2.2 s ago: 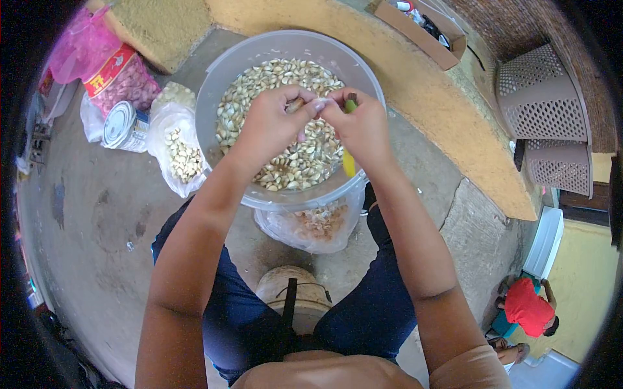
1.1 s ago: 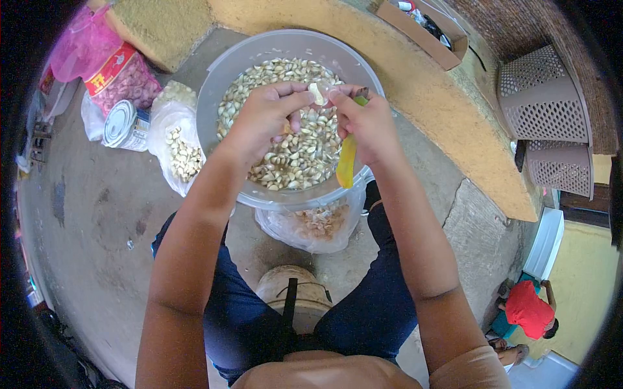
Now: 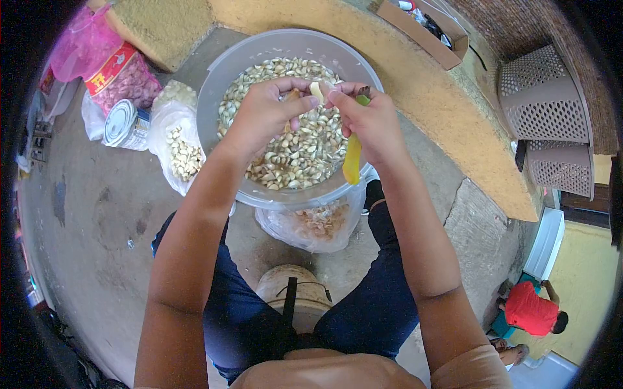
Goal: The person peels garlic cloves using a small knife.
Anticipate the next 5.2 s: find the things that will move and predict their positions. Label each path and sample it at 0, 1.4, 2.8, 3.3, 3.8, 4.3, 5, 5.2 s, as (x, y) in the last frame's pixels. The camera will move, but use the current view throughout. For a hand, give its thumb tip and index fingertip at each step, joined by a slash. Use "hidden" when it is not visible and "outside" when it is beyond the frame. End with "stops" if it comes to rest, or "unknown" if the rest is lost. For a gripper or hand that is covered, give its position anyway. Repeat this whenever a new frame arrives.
small yellow-green knife: (354, 144) (366, 157) (371, 160) (361, 147) (364, 162) (366, 165) (345, 103) (336, 115)
left hand: (316, 100)/(314, 92) (303, 92)/(315, 89) (319, 95)/(321, 94) (314, 101)/(318, 91) (316, 106)/(321, 93) (321, 105)/(322, 94) (313, 86)/(324, 79) (317, 98)/(320, 91)
right hand: (332, 95)/(330, 98) (327, 117)/(328, 109) (327, 112)/(335, 122) (327, 108)/(330, 114) (321, 108)/(321, 118) (323, 103)/(328, 117) (320, 103)/(322, 105) (313, 124)/(335, 115)

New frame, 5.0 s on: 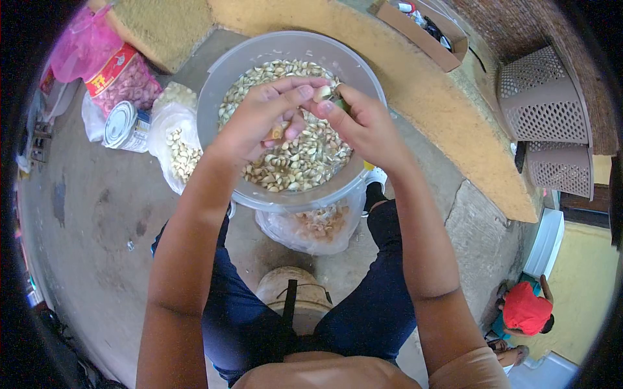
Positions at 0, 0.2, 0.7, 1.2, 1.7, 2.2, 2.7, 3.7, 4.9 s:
small yellow-green knife: (345, 107) (336, 118) (342, 112) (334, 113) (349, 105) (349, 111) (364, 99) (359, 107) (396, 189)
brown-skinned garlic clove: hidden hidden (309, 92) (314, 97) (319, 101) (316, 101) (320, 104) (317, 102) (312, 99)
left hand: (314, 90)/(325, 83) (317, 102)/(320, 95) (311, 95)/(315, 90) (315, 99)/(321, 104) (326, 109)/(323, 84) (323, 111)/(325, 93) (320, 114)/(329, 97) (326, 112)/(324, 101) (315, 113)/(316, 92)
right hand: (321, 108)/(322, 108) (313, 128)/(335, 119) (316, 116)/(331, 101) (320, 120)/(332, 103) (330, 108)/(340, 106) (327, 112)/(334, 113) (345, 92)/(353, 98) (327, 103)/(335, 99) (345, 205)/(347, 198)

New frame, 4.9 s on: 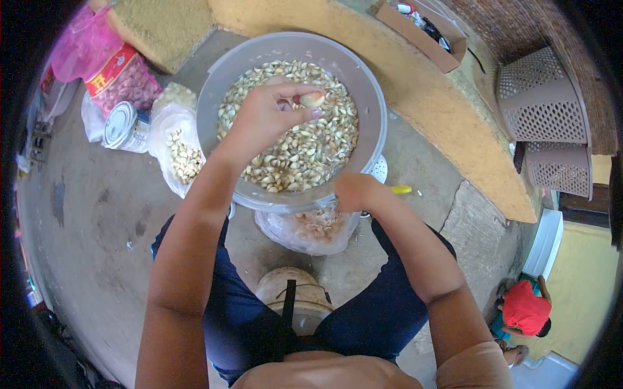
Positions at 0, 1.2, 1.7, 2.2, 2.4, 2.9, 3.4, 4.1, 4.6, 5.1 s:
small yellow-green knife: (395, 190) (357, 150) (359, 155) (353, 158) (355, 156) (358, 151) (355, 152) (357, 148) (358, 148) (350, 150)
brown-skinned garlic clove: (311, 99) (337, 109) (338, 115) (328, 115) (329, 110) (330, 106) (328, 108) (329, 106) (325, 109) (320, 109)
left hand: (315, 114)/(316, 93) (327, 113)/(329, 97) (328, 122)/(333, 112) (321, 117)/(318, 109) (314, 102)/(308, 100) (324, 109)/(321, 109) (322, 115)/(319, 116) (321, 110)/(321, 104) (319, 114)/(314, 108) (319, 116)/(310, 115)
right hand: (344, 205)/(346, 199) (347, 106)/(342, 105) (346, 106)/(341, 112) (332, 112)/(328, 113) (335, 110)/(331, 105) (332, 113)/(331, 104) (331, 111)/(325, 102) (335, 109)/(328, 99) (329, 113)/(329, 106) (323, 115)/(323, 110)

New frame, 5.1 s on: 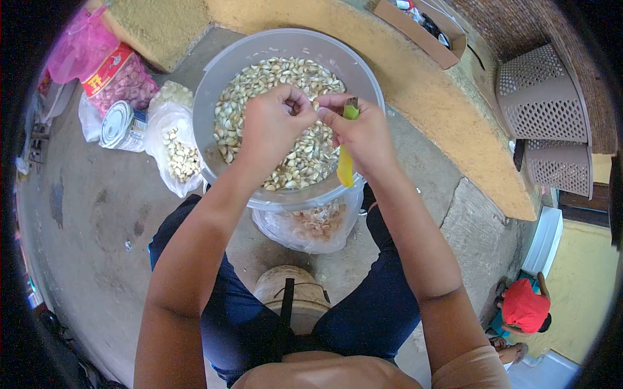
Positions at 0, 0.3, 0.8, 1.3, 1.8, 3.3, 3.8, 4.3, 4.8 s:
small yellow-green knife: (347, 148) (343, 152) (349, 120) (339, 123) (353, 149) (376, 139) (372, 140) (312, 184) (283, 205)
brown-skinned garlic clove: (315, 106) (313, 105) (319, 105) (312, 110) (331, 97) (344, 96) (339, 100) hidden hidden
unpeeled garlic clove: hidden hidden hidden hidden hidden hidden hidden (315, 187) (294, 121)
left hand: (314, 113)/(306, 112) (312, 108)/(306, 110) (314, 108)/(312, 106) (308, 111)/(304, 110) (324, 113)/(318, 103) (322, 217)/(324, 213) (326, 217)/(332, 204) (346, 176)/(341, 188) (298, 92)/(316, 113)
right hand: (319, 112)/(319, 107) (316, 112)/(315, 110) (319, 116)/(321, 105) (314, 122)/(316, 106) (336, 98)/(332, 96) (348, 99)/(346, 94) (340, 103)/(343, 96) (345, 134)/(351, 131) (278, 177)/(285, 167)

